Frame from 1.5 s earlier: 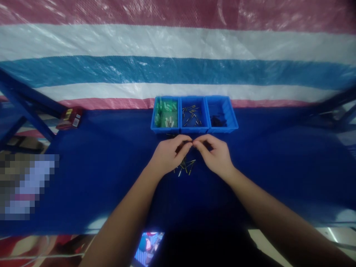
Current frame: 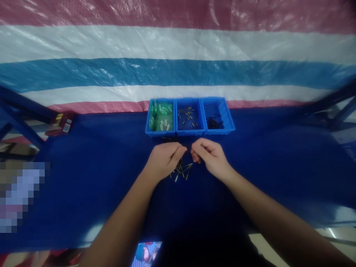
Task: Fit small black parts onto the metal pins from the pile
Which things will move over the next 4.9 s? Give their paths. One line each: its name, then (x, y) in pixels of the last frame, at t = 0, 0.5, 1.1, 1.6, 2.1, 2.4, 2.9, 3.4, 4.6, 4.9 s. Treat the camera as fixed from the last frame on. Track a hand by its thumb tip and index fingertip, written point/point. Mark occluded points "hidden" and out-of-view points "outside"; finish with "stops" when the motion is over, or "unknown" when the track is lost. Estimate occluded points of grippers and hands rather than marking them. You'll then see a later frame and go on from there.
thin metal pin: (188, 165) (188, 165) (188, 170) (188, 145) (191, 149) (190, 147) stops
left hand: (184, 149)/(184, 155) (181, 146)/(183, 149) (180, 145)/(182, 150) (186, 150)/(187, 147) (191, 156)/(190, 150) (190, 155)/(190, 150) (184, 149)/(185, 150) (186, 148)/(186, 146) stops
right hand: (192, 144)/(194, 154) (198, 138)/(199, 142) (195, 171)/(189, 174) (197, 145)/(187, 143) (191, 145)/(187, 143) (190, 145)/(190, 143) (189, 147)/(189, 144) stops

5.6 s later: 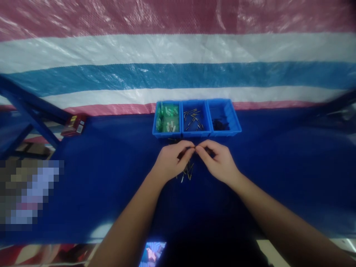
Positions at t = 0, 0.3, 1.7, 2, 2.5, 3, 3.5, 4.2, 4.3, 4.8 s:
right hand: (197, 148)/(197, 152) (197, 149)/(196, 149) (198, 147)/(197, 152) (197, 149)/(196, 148) (198, 149)/(195, 147) (197, 150)/(195, 149) (196, 150)/(197, 145) (199, 146)/(198, 152) (199, 145)/(199, 155) (196, 150)/(194, 150)

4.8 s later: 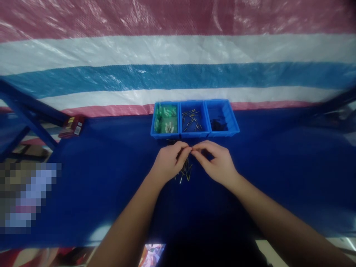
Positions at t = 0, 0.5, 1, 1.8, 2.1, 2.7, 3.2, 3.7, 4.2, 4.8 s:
thin metal pin: hidden hidden hidden hidden hidden hidden (190, 159) (189, 155) (192, 148) (191, 146)
left hand: (189, 150)/(188, 150) (193, 155)/(193, 152) (190, 150)/(190, 152) (183, 148)/(186, 151) (178, 147)/(183, 149) (177, 145)/(182, 148) (177, 144)/(182, 148) (183, 147)/(184, 149) (191, 153)/(190, 152) (190, 151)/(191, 145)
right hand: (194, 151)/(192, 151) (197, 146)/(198, 155) (195, 149)/(194, 150) (219, 128)/(213, 139) (207, 135)/(205, 141) (197, 167)/(187, 164) (199, 160)/(190, 160) (195, 158)/(190, 156) (195, 148)/(197, 145) (195, 149)/(199, 145)

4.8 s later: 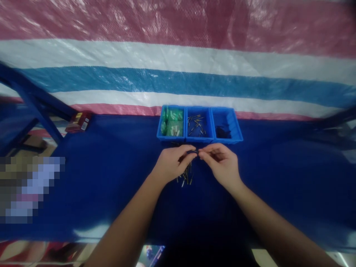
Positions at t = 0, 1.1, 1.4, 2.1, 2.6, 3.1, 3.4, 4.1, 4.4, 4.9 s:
left hand: (195, 156)/(195, 149) (193, 156)/(196, 154) (195, 157)/(196, 155) (196, 156)/(195, 153) (194, 154)/(194, 154) (195, 155)/(196, 154) (196, 156)/(193, 158) (197, 156)/(190, 161) (198, 159)/(198, 153) (198, 154)/(198, 151)
right hand: (200, 154)/(204, 151) (200, 155)/(199, 152) (200, 155)/(199, 152) (199, 155)/(198, 153) (198, 155)/(197, 152) (200, 154)/(197, 155) (198, 156)/(195, 154) (198, 157)/(194, 156) (201, 153)/(201, 151) (201, 152)/(201, 151)

